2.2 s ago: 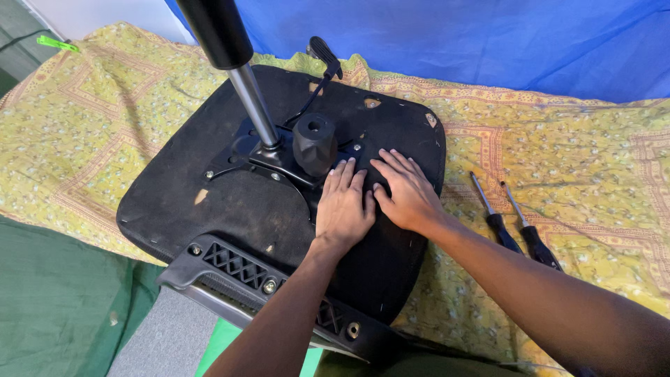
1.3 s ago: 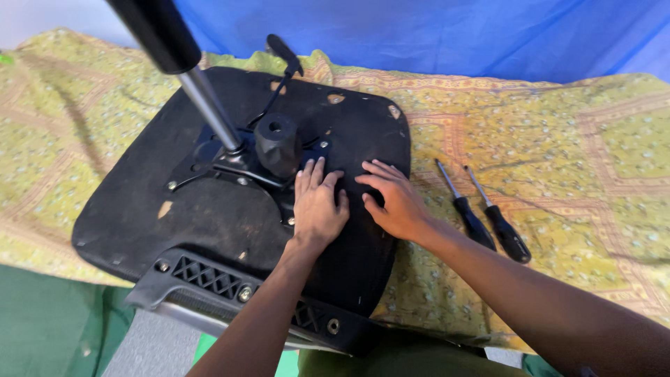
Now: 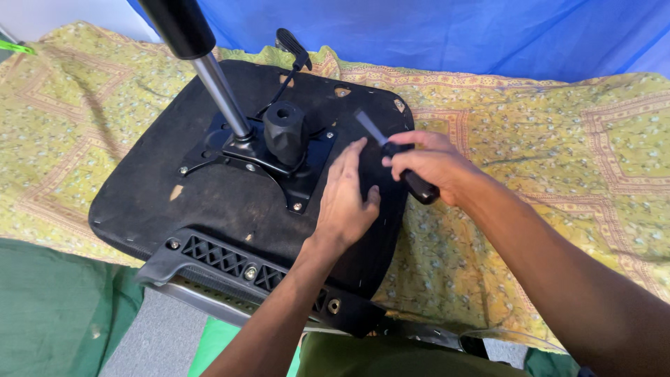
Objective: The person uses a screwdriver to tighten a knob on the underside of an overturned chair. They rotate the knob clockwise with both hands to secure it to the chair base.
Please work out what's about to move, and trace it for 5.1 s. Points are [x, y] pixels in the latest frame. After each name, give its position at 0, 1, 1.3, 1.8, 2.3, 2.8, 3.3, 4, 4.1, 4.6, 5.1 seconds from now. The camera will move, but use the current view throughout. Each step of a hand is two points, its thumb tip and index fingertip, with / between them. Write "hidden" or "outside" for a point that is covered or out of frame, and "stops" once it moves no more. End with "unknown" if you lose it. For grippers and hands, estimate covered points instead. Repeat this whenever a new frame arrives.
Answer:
large black-handled screwdriver: [399, 162] [356, 149] [342, 151] [328, 148] [275, 140] [275, 141] [276, 148] [269, 153] [271, 153] [271, 149] [278, 144]
left hand: [374, 190]/[359, 136] [355, 177]/[344, 163] [349, 181]/[337, 188] [343, 185]/[321, 200] [300, 173]/[291, 185] [298, 175]/[287, 187] [300, 181]/[285, 192] [313, 181]/[310, 161] [306, 182]/[308, 167] [302, 168]/[298, 177] [302, 158]/[299, 171]
right hand: [397, 171]/[391, 145] [340, 138]/[345, 103] [323, 152]/[334, 135] [309, 154]/[318, 136] [265, 150]/[274, 96] [268, 154]/[277, 116] [276, 166]/[264, 134] [224, 136]/[252, 149] [219, 134]/[248, 150] [225, 138]/[251, 154] [242, 148]/[262, 150]

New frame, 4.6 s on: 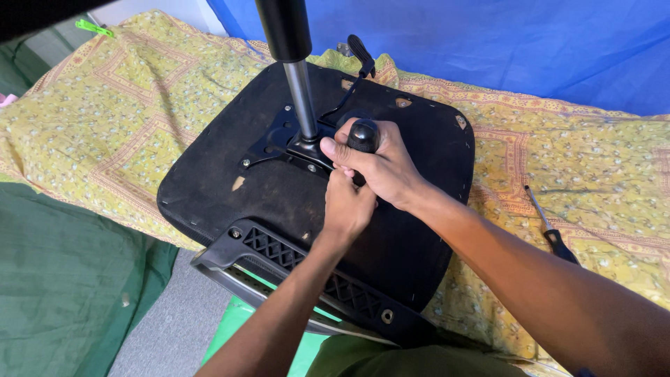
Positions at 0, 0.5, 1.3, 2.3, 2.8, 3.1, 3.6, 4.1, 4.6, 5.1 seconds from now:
large black-handled screwdriver: [360, 157] [369, 153] [356, 156] [352, 159] [355, 162] [347, 159] [358, 158] [360, 161] [371, 158] [356, 158]
left hand: [374, 176]/[366, 184] [379, 167]/[372, 179] [389, 190]/[376, 197] [380, 202]/[380, 198] [376, 168]/[360, 180] [366, 167]/[356, 186] [370, 188]/[375, 176] [373, 177]/[370, 186] [390, 187]/[393, 165] [371, 173]/[364, 185]
right hand: [325, 143]/[343, 161] [336, 154]/[355, 157] [326, 154]/[381, 154] [316, 146]/[333, 118] [314, 136]/[340, 165] [303, 147]/[329, 161] [314, 144]/[341, 158] [327, 162]/[346, 168] [328, 139]/[356, 143] [320, 165]/[345, 169]

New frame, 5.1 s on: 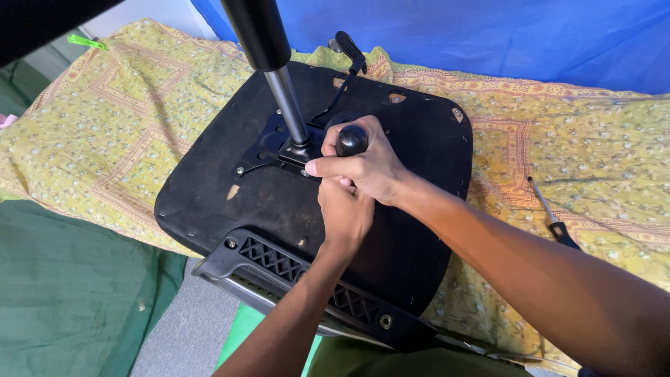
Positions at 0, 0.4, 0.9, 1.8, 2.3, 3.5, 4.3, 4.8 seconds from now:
large black-handled screwdriver: [351, 157] [377, 150] [376, 151] [373, 150] [382, 158] [376, 155] stops
left hand: [368, 171]/[361, 183] [389, 182]/[390, 170] [391, 173]/[385, 177] [386, 179]/[382, 178] [394, 176]/[381, 173] [392, 187]/[394, 186] [393, 183]/[389, 184] [385, 185]/[393, 174]
right hand: [313, 167]/[339, 170] [340, 125]/[353, 123] [338, 123]/[353, 150] [331, 140]/[361, 142] [339, 140]/[367, 148] [338, 148]/[355, 166] [338, 151]/[355, 160] [337, 156]/[357, 166]

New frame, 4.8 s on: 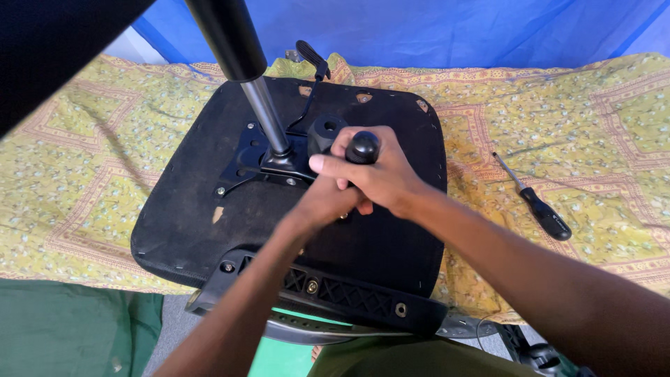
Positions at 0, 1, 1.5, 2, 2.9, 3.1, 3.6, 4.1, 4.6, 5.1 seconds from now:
large black-handled screwdriver: [358, 164] [347, 163] [348, 166] [353, 167] [351, 162] [346, 161] [356, 157] [352, 165] [347, 157] [357, 166]
left hand: [370, 187]/[375, 175] [366, 181]/[365, 174] [361, 197]/[362, 200] [370, 179]/[356, 169] [368, 183]/[372, 181] [367, 180]/[372, 183] [373, 181]/[376, 178] [370, 177]/[356, 169] [369, 173]/[356, 157] [374, 196]/[374, 196]
right hand: [323, 166]/[343, 172] [310, 170]/[331, 173] [310, 175]/[337, 177] [309, 165]/[336, 165] [316, 169]/[343, 168] [313, 174]/[334, 165] [318, 161]/[348, 159] [309, 166]/[337, 163] [308, 153]/[329, 144] [322, 183]/[347, 176]

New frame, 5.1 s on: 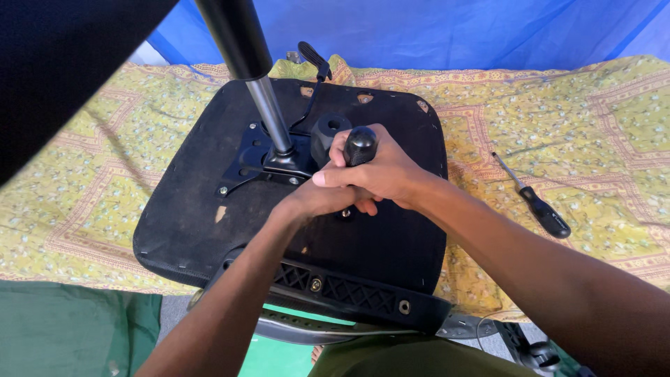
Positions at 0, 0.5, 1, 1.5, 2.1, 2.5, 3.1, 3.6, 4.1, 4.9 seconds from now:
large black-handled screwdriver: [356, 162] [354, 153] [347, 157] [350, 160] [349, 157] [349, 155] [338, 154] [343, 161] [350, 160] [350, 155]
left hand: [373, 192]/[373, 193] [375, 170]/[370, 160] [366, 173]/[353, 166] [369, 186]/[375, 188] [364, 192]/[370, 194] [367, 169]/[348, 154] [358, 165]/[351, 156] [360, 186]/[362, 194] [372, 169]/[369, 159] [367, 167]/[357, 158]
right hand: [322, 179]/[346, 172] [307, 156]/[339, 147] [309, 157]/[327, 145] [309, 163]/[338, 167] [309, 156]/[332, 169] [305, 153]/[333, 147] [298, 161]/[317, 140] [302, 177]/[334, 169] [304, 150]/[335, 165] [301, 145]/[331, 153]

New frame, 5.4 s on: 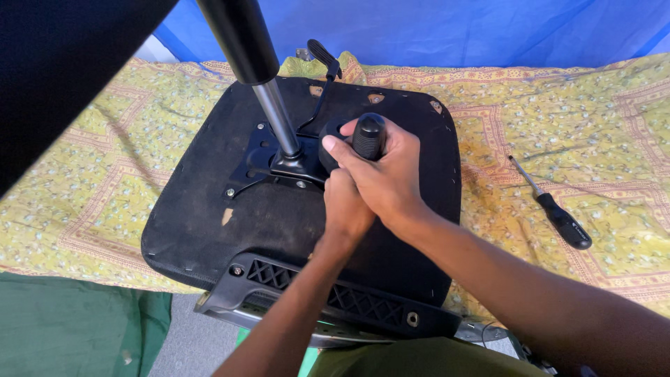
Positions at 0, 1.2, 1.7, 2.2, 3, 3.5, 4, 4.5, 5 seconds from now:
left hand: [379, 171]/[370, 174] [387, 187]/[389, 186] [387, 167]/[376, 171] [379, 165]/[371, 165] [382, 171]/[378, 177] [381, 187]/[383, 180] [381, 187]/[388, 176] [382, 173]/[370, 165] [383, 173]/[369, 162]
right hand: [328, 138]/[344, 138] [328, 153]/[348, 165] [326, 132]/[344, 141] [318, 145]/[337, 135] [331, 142]/[345, 142] [321, 162]/[338, 179] [319, 156]/[341, 169] [321, 150]/[349, 155] [320, 152]/[340, 152]

